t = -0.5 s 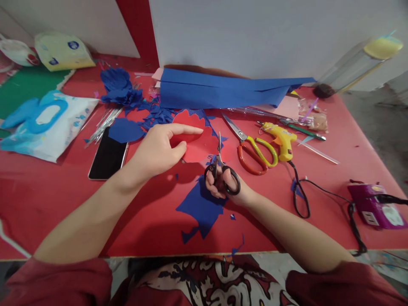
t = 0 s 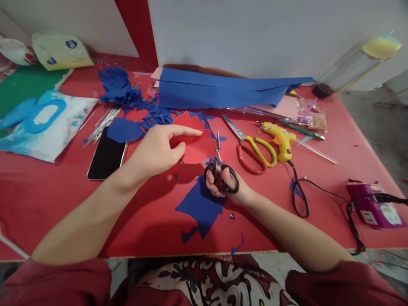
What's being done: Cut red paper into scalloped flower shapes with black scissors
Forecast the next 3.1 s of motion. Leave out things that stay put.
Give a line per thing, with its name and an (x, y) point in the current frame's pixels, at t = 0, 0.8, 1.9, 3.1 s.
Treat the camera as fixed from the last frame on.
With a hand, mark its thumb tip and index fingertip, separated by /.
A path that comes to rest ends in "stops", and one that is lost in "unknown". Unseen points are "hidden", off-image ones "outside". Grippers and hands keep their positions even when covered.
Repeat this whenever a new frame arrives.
left hand: (184, 146)/(200, 135) (175, 145)/(194, 136) (175, 148)/(194, 139) (179, 148)/(197, 138)
right hand: (225, 168)/(212, 183) (217, 175)/(210, 190) (222, 177)/(210, 192) (229, 174)/(211, 189)

